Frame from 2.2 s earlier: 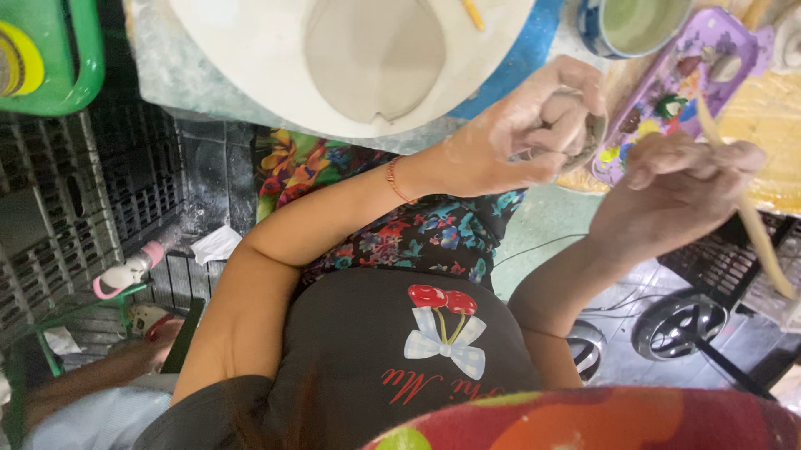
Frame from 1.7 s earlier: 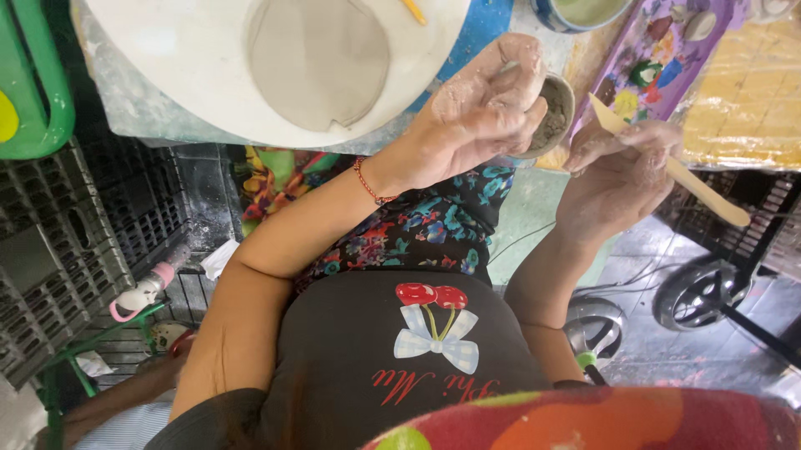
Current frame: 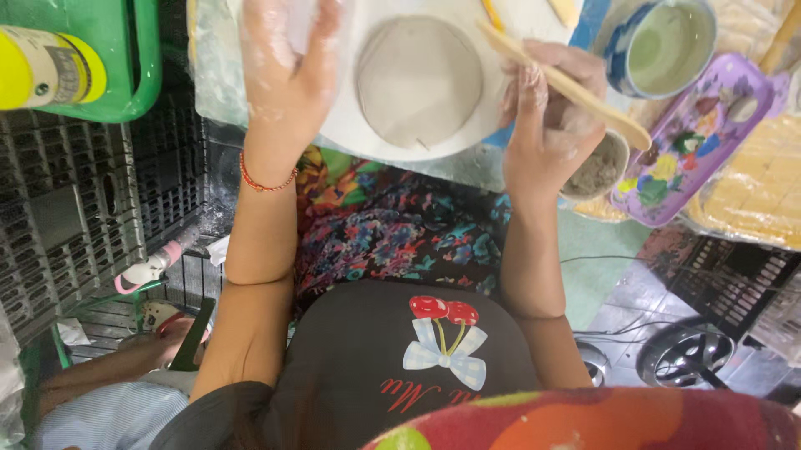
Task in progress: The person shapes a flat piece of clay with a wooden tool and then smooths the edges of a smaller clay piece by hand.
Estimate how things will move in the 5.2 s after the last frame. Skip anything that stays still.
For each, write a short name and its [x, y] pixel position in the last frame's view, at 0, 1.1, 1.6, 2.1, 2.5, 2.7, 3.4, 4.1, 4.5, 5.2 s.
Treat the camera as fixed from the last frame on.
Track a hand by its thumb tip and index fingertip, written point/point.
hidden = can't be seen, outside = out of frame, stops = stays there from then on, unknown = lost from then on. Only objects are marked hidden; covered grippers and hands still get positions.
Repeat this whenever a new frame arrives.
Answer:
wooden clay knife: [566, 86] [514, 122] [506, 120] [503, 124] [497, 122] [492, 116] [509, 117] [503, 138] [493, 132] [513, 127]
right hand: [530, 68]/[541, 56] [481, 100]/[492, 93] [474, 104]/[493, 89] [471, 110]/[472, 105] [470, 107]/[470, 101] [467, 103]/[475, 92] [486, 107]/[502, 108] [484, 124]/[495, 122] [468, 116]/[474, 112] [492, 107]/[500, 105]

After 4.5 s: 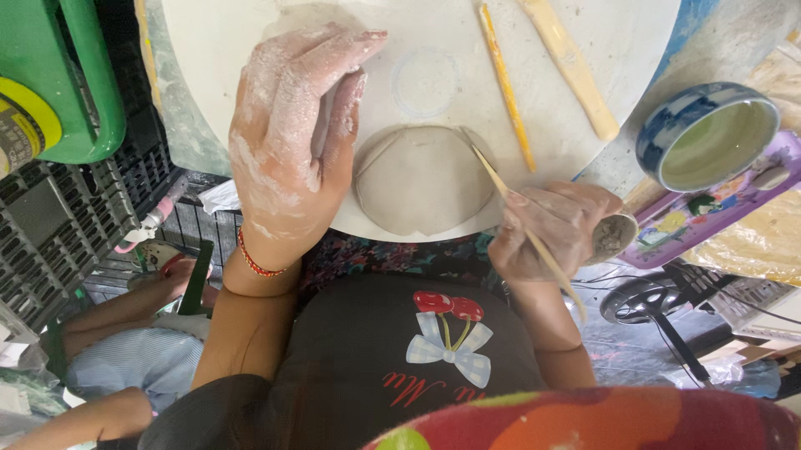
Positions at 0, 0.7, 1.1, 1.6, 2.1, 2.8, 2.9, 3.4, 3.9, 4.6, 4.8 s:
wooden clay knife: [528, 228] [553, 233] [625, 295] [603, 184] [573, 113] [579, 137] [574, 141] [640, 310] [593, 238] [579, 218] [577, 217]
round white turntable: [424, 81] [424, 81] [424, 81] [424, 81] [424, 81] [424, 81] [424, 81] [424, 81] [424, 81] [428, 98] [430, 102]
left hand: [346, 83]/[367, 54] [359, 73]/[351, 44] [363, 92]/[350, 61] [376, 99]/[380, 60] [377, 101]/[393, 89] [380, 98]/[396, 79] [375, 98]/[397, 80] [494, 270]/[504, 237] [351, 139]/[380, 129] [379, 154]/[401, 148] [377, 151]/[402, 148]
right hand: [503, 202]/[509, 197] [533, 208]/[541, 205] [615, 278]/[616, 259] [556, 179]/[597, 200] [534, 148]/[564, 147] [504, 136]/[578, 152] [506, 145]/[579, 158] [522, 278]/[626, 328] [623, 232]/[604, 204] [569, 182]/[580, 192] [564, 181]/[578, 190]

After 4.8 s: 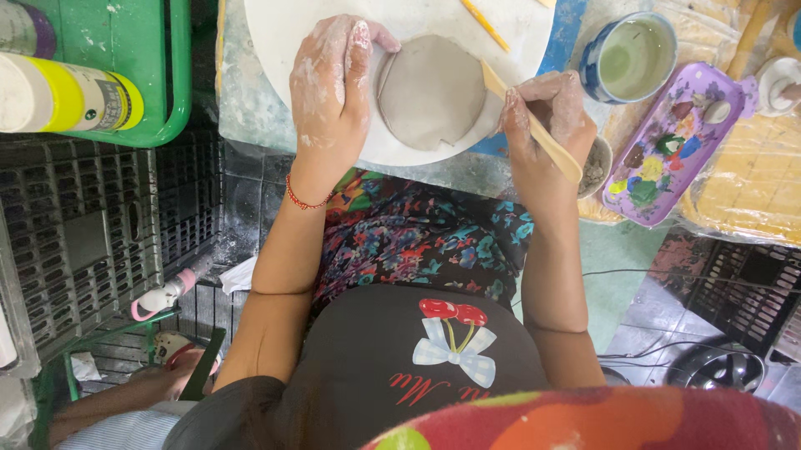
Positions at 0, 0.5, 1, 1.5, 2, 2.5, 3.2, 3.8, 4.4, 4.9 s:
wooden clay knife: [532, 122] [515, 124] [512, 113] [557, 109] [550, 118] [535, 120] [539, 63] [510, 195] [560, 122] [555, 111]
round white turntable: [398, 25] [394, 28] [391, 33] [392, 20] [394, 22] [391, 23] [378, 36] [384, 37] stops
left hand: [360, 30]/[380, 48] [352, 28]/[379, 37] [358, 34]/[374, 40] [366, 63]/[379, 45] [367, 70]/[379, 33] [371, 70]/[381, 34] [375, 71]/[378, 38] [405, 94]/[420, 143] [329, 42]/[344, 83] [360, 55]/[372, 81]
right hand: [512, 93]/[525, 97] [495, 102]/[504, 103] [495, 91]/[504, 92] [540, 81]/[546, 81] [531, 88]/[543, 91] [521, 97]/[530, 103] [521, 49]/[530, 45] [480, 174]/[497, 174] [556, 91]/[561, 98] [544, 86]/[551, 93]

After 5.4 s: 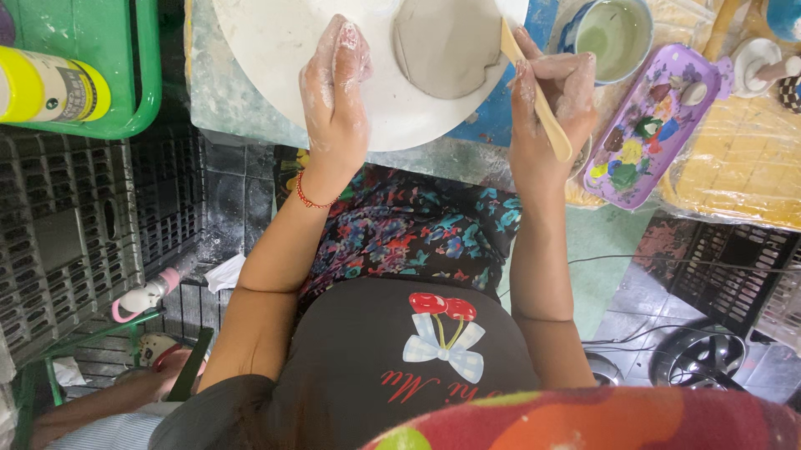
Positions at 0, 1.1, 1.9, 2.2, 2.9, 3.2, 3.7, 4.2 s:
wooden clay knife: [536, 91] [541, 108] [522, 99] [525, 85] [502, 177] [484, 183] [489, 208] [557, 128]
round white turntable: [370, 22] [366, 31] [362, 40] stops
left hand: [346, 40]/[360, 61] [378, 59]/[383, 52] [390, 67]/[388, 43] [395, 63]/[391, 37] [342, 70]/[381, 93] [414, 110]/[465, 109] [434, 170]/[471, 156] [327, 84]/[341, 116]
right hand: [522, 66]/[530, 74] [536, 75]/[545, 82] [519, 72]/[520, 78] [517, 51]/[523, 57] [473, 161]/[483, 159] [452, 176]/[467, 170] [455, 205]/[468, 200] [539, 117]/[542, 122]

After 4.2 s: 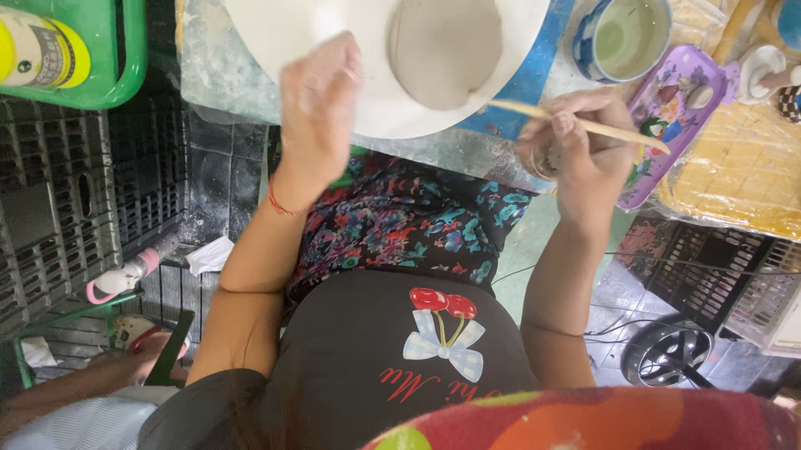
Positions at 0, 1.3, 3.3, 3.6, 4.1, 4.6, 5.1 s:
wooden clay knife: [576, 122] [451, 146] [423, 151] [403, 144] [436, 149] [431, 146] [416, 129]
left hand: [344, 58]/[354, 94] outside/[295, 35] [320, 15]/[306, 27] [322, 7]/[313, 41] [338, 30]/[335, 62] [338, 29]/[338, 58] [334, 31]/[331, 65]
right hand: [559, 110]/[560, 116] [435, 137]/[438, 134] [401, 131]/[408, 132] [385, 128]/[390, 128] [424, 128]/[430, 134] [416, 120]/[423, 125] [400, 108]/[404, 110]

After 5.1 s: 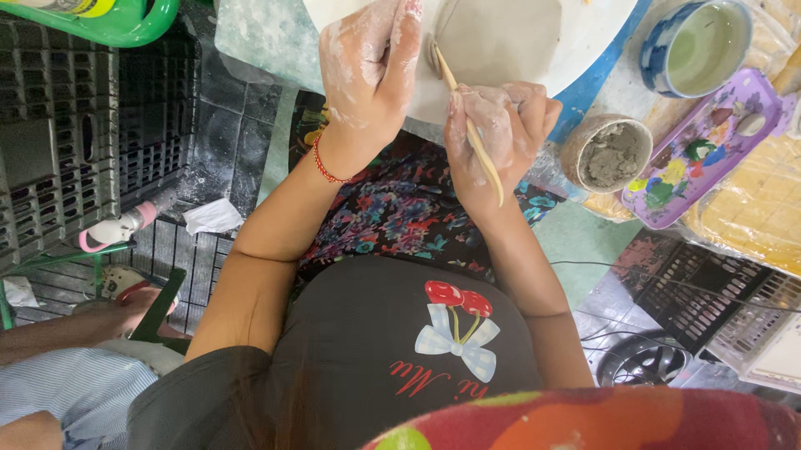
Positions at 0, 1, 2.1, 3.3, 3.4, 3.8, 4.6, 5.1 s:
wooden clay knife: [471, 125] [451, 205] [551, 112] [542, 104] [546, 117] [532, 110] [524, 106] [525, 81]
left hand: [408, 8]/[393, 44] [403, 26]/[386, 107] outside/[368, 43] outside/[367, 42] outside/[366, 40] outside/[367, 45] outside/[369, 47] outside/[382, 48]
right hand: [455, 100]/[463, 104] [408, 177]/[430, 174] [538, 113]/[552, 103] [536, 96]/[543, 96] [541, 107]/[546, 107] [531, 103]/[538, 102] [521, 92]/[528, 93] [517, 64]/[526, 66]

